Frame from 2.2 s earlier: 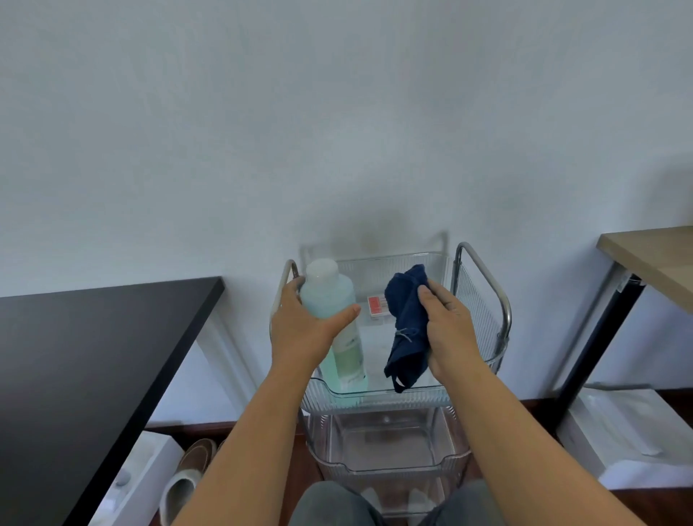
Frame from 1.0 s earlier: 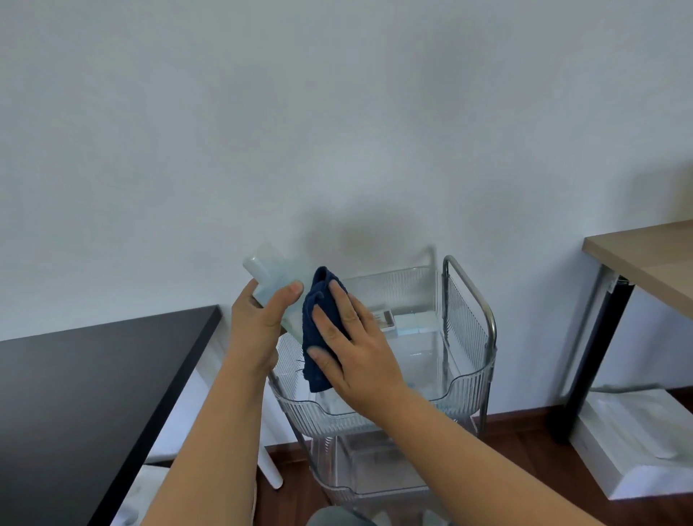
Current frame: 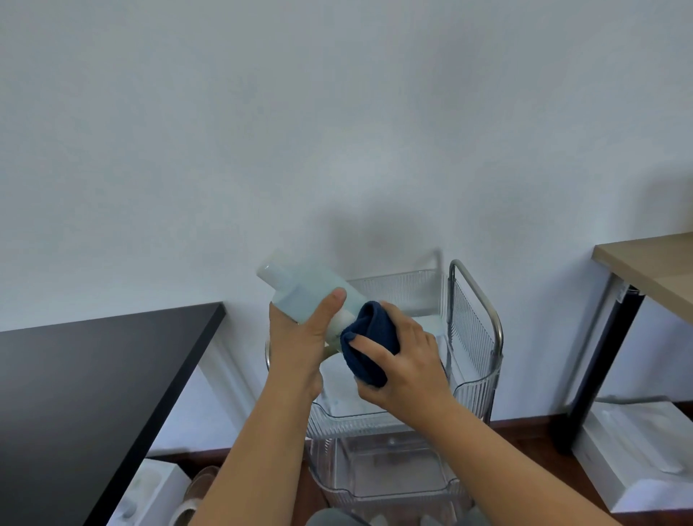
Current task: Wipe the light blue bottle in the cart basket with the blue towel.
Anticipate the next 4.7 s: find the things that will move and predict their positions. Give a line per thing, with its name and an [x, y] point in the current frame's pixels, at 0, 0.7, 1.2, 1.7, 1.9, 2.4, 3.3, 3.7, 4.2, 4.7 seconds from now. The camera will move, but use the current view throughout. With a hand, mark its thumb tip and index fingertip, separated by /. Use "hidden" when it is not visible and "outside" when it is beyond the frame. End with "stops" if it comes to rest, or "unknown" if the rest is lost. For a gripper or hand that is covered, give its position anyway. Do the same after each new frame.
light blue bottle: [330, 307] [311, 317] [325, 307] [309, 303] [311, 297] [310, 300] [305, 296] [294, 291] [280, 284] [277, 253]
blue towel: [370, 341] [341, 351] [360, 360] [345, 334] [347, 327] [344, 334] [343, 325] [343, 323] [349, 335] [341, 327]
left hand: [342, 295]/[321, 279] [314, 302]/[312, 283] [310, 294]/[305, 270] [323, 305]/[326, 280] [331, 303]/[330, 276] [321, 317]/[323, 281] [330, 290]/[313, 268] [310, 294]/[290, 261] [255, 260]/[252, 249] [324, 270]/[320, 266]
right hand: [358, 372]/[351, 322] [315, 377]/[340, 282] [334, 394]/[356, 304] [327, 376]/[340, 269] [330, 371]/[337, 266] [322, 380]/[335, 266] [325, 365]/[338, 267] [324, 365]/[334, 265] [339, 371]/[332, 290] [328, 353]/[327, 285]

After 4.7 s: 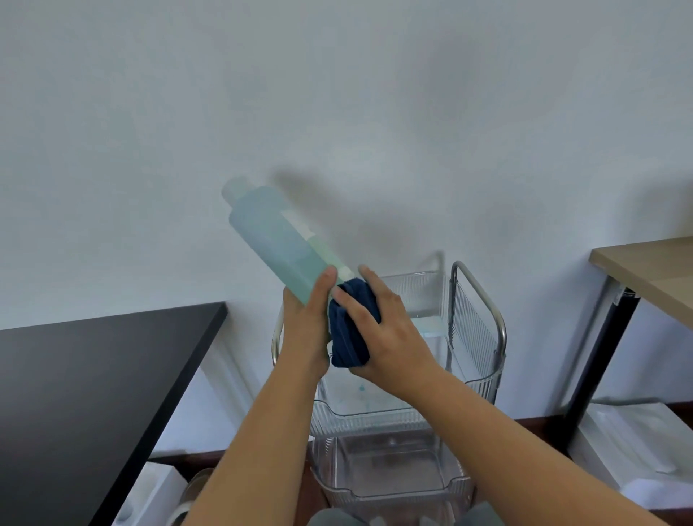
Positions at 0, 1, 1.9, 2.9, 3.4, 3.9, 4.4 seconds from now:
light blue bottle: [289, 252] [294, 248] [282, 238] [257, 244] [299, 260] [400, 287] [415, 293]
blue towel: [351, 325] [359, 321] [348, 321] [370, 361] [433, 330] [459, 305] [481, 289]
left hand: [337, 269]/[330, 265] [334, 269]/[327, 261] [326, 268]/[319, 257] [303, 257]/[282, 240] [353, 301]/[308, 274] [428, 319]/[392, 296] [439, 326]/[404, 296]
right hand: [337, 351]/[338, 283] [358, 339]/[338, 300] [338, 351]/[319, 303] [342, 344]/[346, 325] [413, 318]/[421, 289] [453, 293]/[452, 273] [486, 275]/[482, 258]

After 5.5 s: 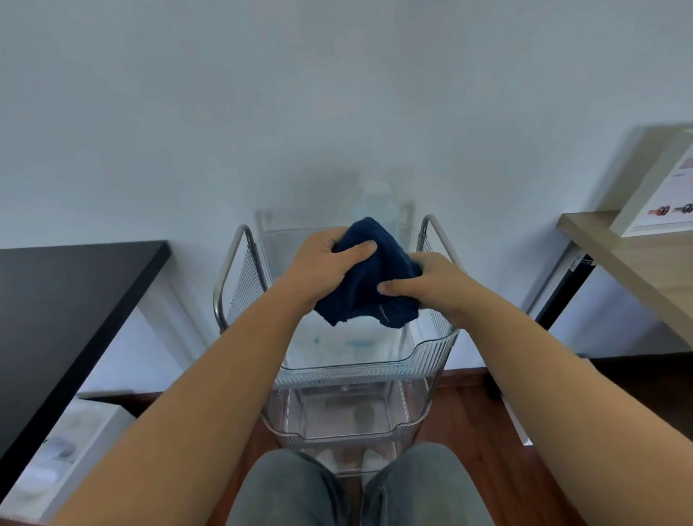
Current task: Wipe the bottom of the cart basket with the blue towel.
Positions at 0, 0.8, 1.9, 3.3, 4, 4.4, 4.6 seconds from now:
light blue bottle: [379, 214] [379, 214] [379, 214] [379, 214] [379, 214] [367, 248] [368, 252]
blue towel: [368, 277] [362, 350] [345, 352] [304, 350] [370, 338] [375, 335] [378, 333]
left hand: [372, 243]/[375, 243] [302, 294]/[327, 290] [232, 274]/[241, 244] [233, 278]/[244, 244] [238, 279]/[239, 244] [398, 260]/[353, 216] [393, 263]/[360, 227]
right hand: [379, 291]/[378, 276] [369, 323]/[367, 320] [356, 364]/[352, 355] [281, 357]/[298, 356] [347, 362]/[368, 355] [346, 364]/[387, 319] [358, 362]/[392, 314]

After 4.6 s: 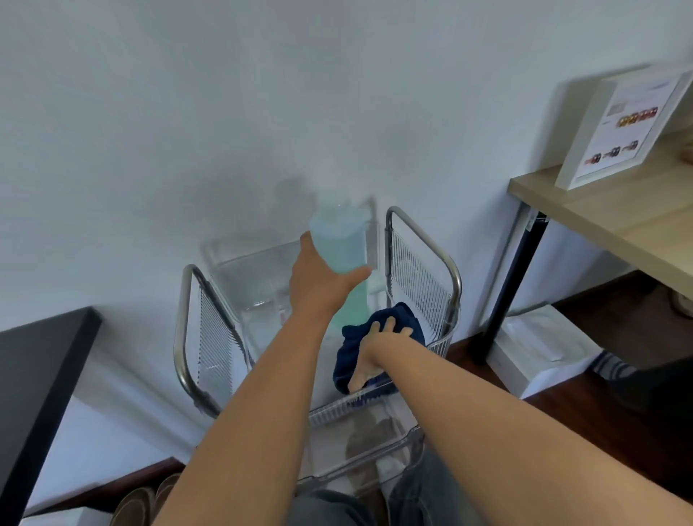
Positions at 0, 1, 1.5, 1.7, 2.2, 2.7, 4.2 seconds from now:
light blue bottle: [345, 266] [292, 282] stops
blue towel: [368, 343] [339, 373] [302, 394] [360, 358] [366, 320] [374, 339] [296, 421]
left hand: [372, 269]/[324, 237] [321, 287]/[269, 251] [319, 291]/[268, 251] stops
right hand: [356, 381]/[377, 319] [359, 371]/[359, 367] [326, 377]/[325, 371] [382, 355]/[379, 336] [379, 328]/[380, 318] [380, 330]/[377, 316] [301, 396]/[294, 391]

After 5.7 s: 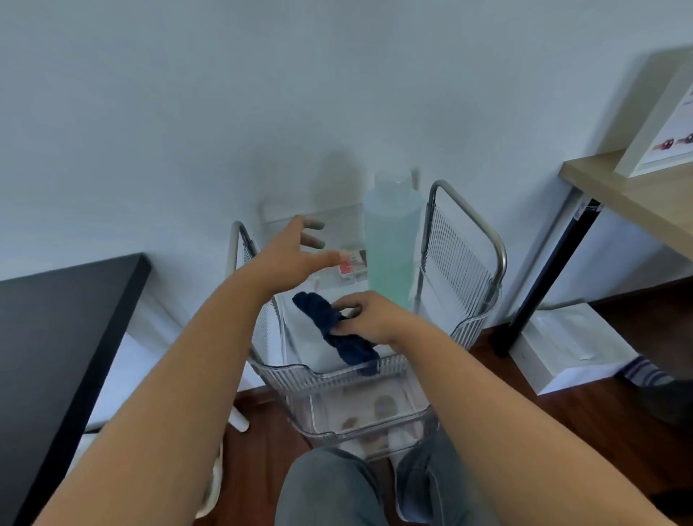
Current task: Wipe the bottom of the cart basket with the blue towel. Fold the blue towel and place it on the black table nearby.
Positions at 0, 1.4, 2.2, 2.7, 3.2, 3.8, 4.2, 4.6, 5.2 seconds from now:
blue towel: [338, 331] [194, 345] [20, 495] [151, 444] [97, 460] outside outside outside outside
left hand: [348, 252]/[327, 226] [33, 287]/[75, 306] outside [107, 401]/[93, 360] outside outside unknown
right hand: [327, 329]/[322, 314] [235, 291]/[216, 277] [173, 390]/[177, 339] [155, 438]/[118, 390] [118, 345]/[77, 363] outside outside outside/[1, 511] outside

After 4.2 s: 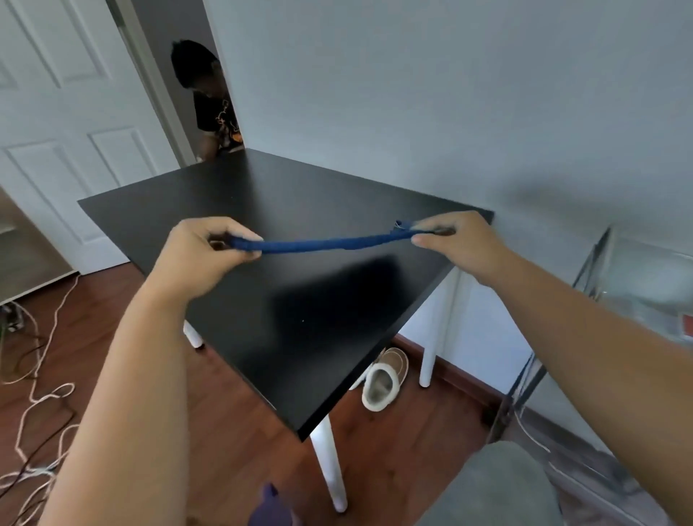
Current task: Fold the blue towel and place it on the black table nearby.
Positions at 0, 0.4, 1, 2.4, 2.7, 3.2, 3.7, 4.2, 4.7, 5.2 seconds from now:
blue towel: [330, 243] [332, 307] [332, 315] [350, 304] [354, 306] [383, 280] [353, 292] [351, 296] [352, 295] [321, 316]
left hand: [256, 255]/[262, 240] [272, 356]/[275, 328] [250, 290]/[250, 291] [383, 257]/[398, 255] [384, 259]/[392, 257] [399, 210]/[408, 202] [296, 280]/[314, 278] [278, 282]/[309, 285] [312, 281]/[311, 281] [274, 312]/[270, 305]
right hand: [412, 240]/[408, 229] [408, 292]/[410, 300] [389, 263]/[381, 264] [417, 302]/[417, 308] [420, 294]/[424, 304] [457, 234]/[465, 238] [355, 320]/[361, 318] [346, 342]/[343, 338] [324, 352]/[341, 327] [324, 369]/[318, 360]

